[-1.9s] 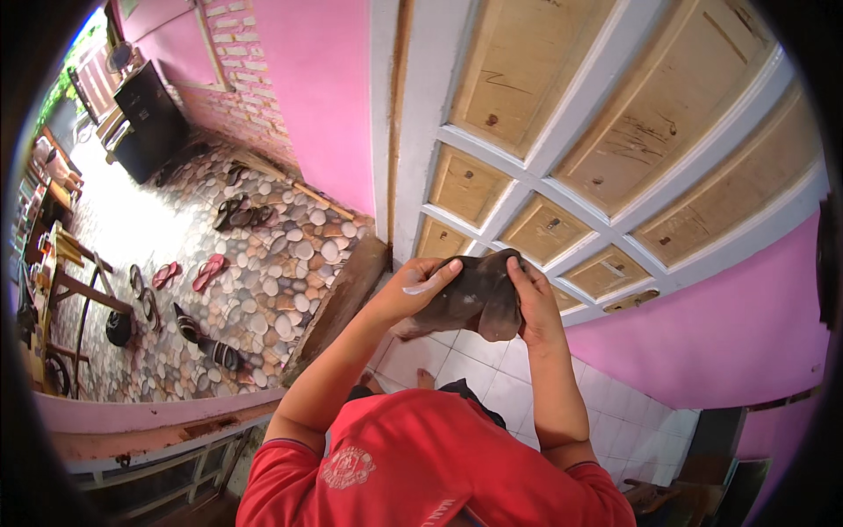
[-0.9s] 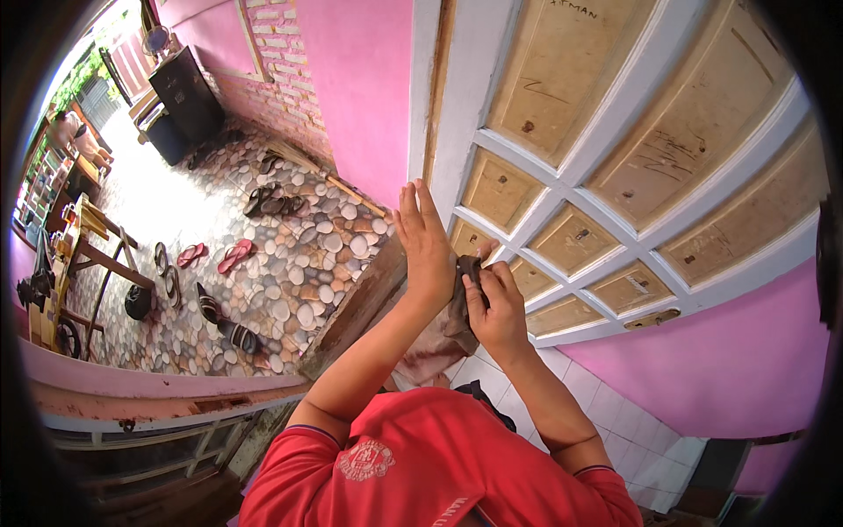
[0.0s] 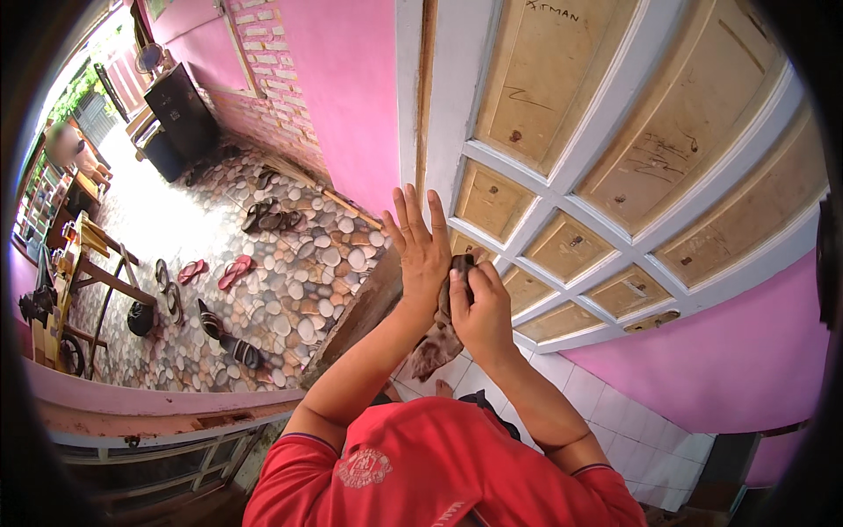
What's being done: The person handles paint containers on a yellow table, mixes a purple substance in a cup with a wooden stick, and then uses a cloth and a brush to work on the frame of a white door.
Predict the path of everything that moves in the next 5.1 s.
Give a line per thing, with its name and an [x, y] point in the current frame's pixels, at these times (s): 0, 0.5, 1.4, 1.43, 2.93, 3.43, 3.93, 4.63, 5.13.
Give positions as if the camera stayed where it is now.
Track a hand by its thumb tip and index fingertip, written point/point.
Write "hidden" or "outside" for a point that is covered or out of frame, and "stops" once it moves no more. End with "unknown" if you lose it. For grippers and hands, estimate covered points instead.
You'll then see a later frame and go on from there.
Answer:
dark brown cloth: [444, 320] [448, 304] [432, 335] [434, 337] hidden hidden hidden hidden hidden
left hand: [453, 237]/[430, 194] [427, 228]/[402, 178] [422, 263]/[403, 224] [426, 269]/[405, 231] [153, 213]/[131, 238] [147, 198]/[136, 194] [107, 268]/[102, 280] [72, 396]/[74, 399] [67, 384]/[69, 388]
right hand: [460, 263]/[466, 271] [453, 261]/[461, 264] [433, 274]/[440, 282] [433, 275]/[440, 282] [221, 241]/[224, 242] [114, 208]/[110, 206] [68, 236]/[71, 262] [114, 284]/[120, 283] [63, 302]/[68, 297]

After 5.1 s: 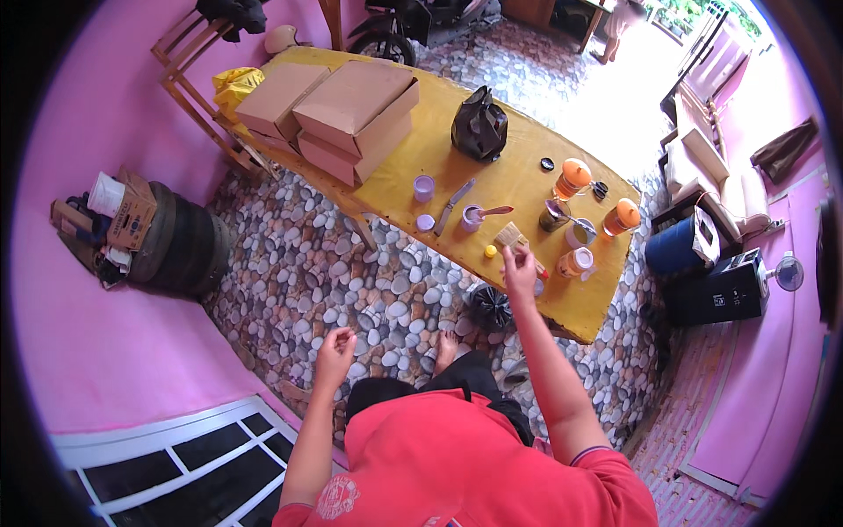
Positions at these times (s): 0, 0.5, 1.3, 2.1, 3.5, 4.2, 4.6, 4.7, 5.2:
narrow wooden paintbrush with red tip: [493, 212] [493, 212] [496, 219] [479, 196] [462, 201] [461, 205] [458, 203] [457, 200] [453, 194]
left hand: [354, 340]/[348, 331] [381, 245]/[375, 230] [400, 217]/[395, 187] [396, 220]/[395, 199] [462, 237]/[473, 221] [463, 227]/[466, 222] [457, 224]/[458, 220] [457, 221]/[457, 219] [454, 213]/[452, 214]
right hand: [505, 252]/[513, 251] [509, 227]/[525, 238] [502, 233]/[525, 241] [493, 213]/[500, 214] [465, 237]/[468, 221] [474, 243]/[505, 223] [465, 240]/[499, 219] [464, 240]/[498, 219] [468, 238]/[491, 221]

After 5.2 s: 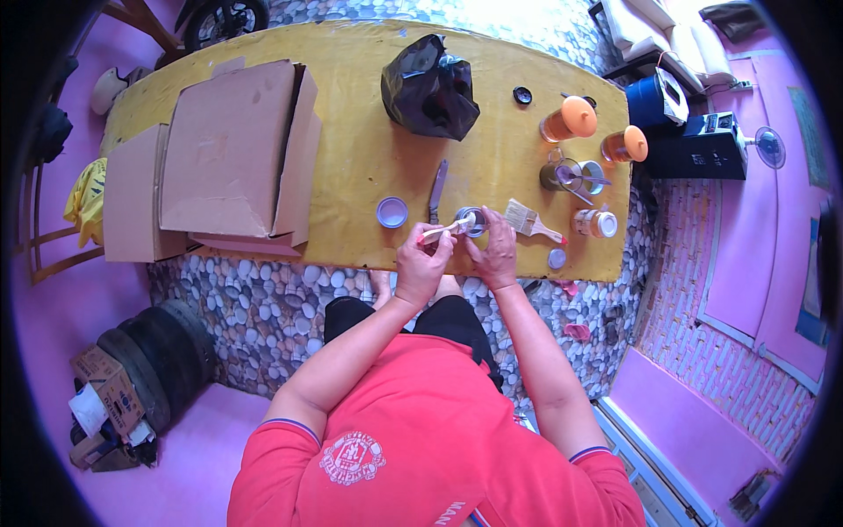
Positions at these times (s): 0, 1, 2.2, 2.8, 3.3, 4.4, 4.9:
narrow wooden paintbrush with red tip: [448, 229] [387, 226] [347, 228] [345, 227] [342, 229] hidden [337, 225]
small open paint can: [470, 223] [439, 214] [423, 219] [416, 218] [416, 215] [409, 212] [409, 211]
left hand: [450, 235]/[445, 233] [383, 229]/[382, 229] [342, 229]/[342, 232] stops
right hand: [465, 236]/[487, 207] [437, 234]/[458, 189] [431, 236]/[431, 187] [429, 235]/[421, 180] [430, 232]/[420, 178] [427, 233]/[409, 173] [427, 233]/[410, 173]

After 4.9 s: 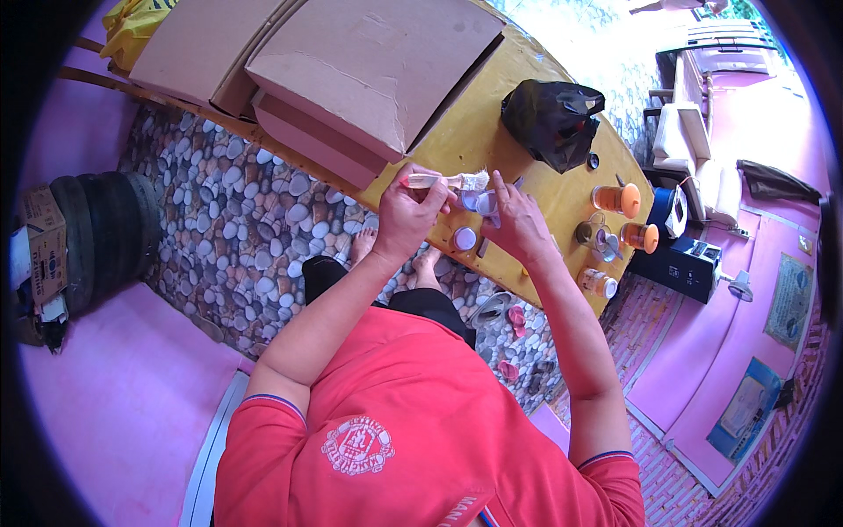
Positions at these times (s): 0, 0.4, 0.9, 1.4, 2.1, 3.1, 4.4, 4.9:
narrow wooden paintbrush with red tip: [445, 182] [446, 182] [446, 187] [446, 187] [447, 190] [449, 201] [464, 226] [451, 200]
small open paint can: [487, 203] [489, 203] [489, 202] [491, 205] [523, 214] [530, 231] stops
left hand: [444, 179]/[440, 181] [445, 180]/[441, 182] [444, 185]/[439, 187] [441, 185]/[439, 188] [442, 186]/[440, 191] [445, 199]/[441, 202] [458, 244]/[462, 226] [450, 204]/[446, 199]
right hand: [488, 228]/[501, 172] [488, 228]/[501, 172] [490, 225]/[502, 173] [489, 225]/[503, 174] [512, 230]/[544, 194] [506, 246]/[548, 222] [529, 234]/[536, 232] [529, 234]/[535, 235]

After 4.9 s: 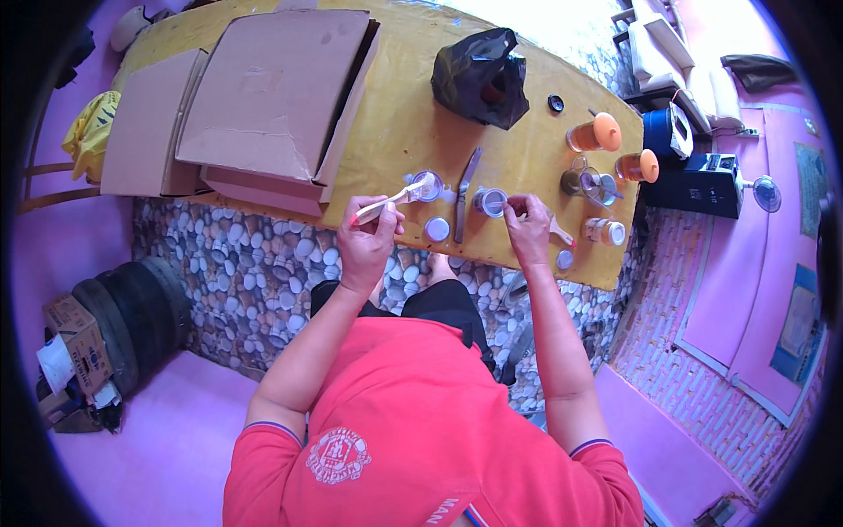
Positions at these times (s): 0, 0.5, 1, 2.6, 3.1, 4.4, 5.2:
narrow wooden paintbrush with red tip: [393, 200] [394, 192] [394, 178] [383, 181] [384, 198] [387, 197] [388, 182]
thin wooden stirring stick: hidden [509, 202] [494, 197] [434, 191] [429, 180] [435, 182] [437, 179]
left hand: [391, 206]/[388, 201] [387, 192]/[384, 195] [386, 177]/[384, 181] [374, 178]/[376, 185] [372, 198]/[373, 202] [372, 197]/[374, 201] [381, 179]/[380, 183]
right hand: [506, 204]/[513, 203] [505, 205]/[510, 203] [506, 206]/[510, 204] [439, 197]/[441, 193] [442, 185]/[444, 181] stops

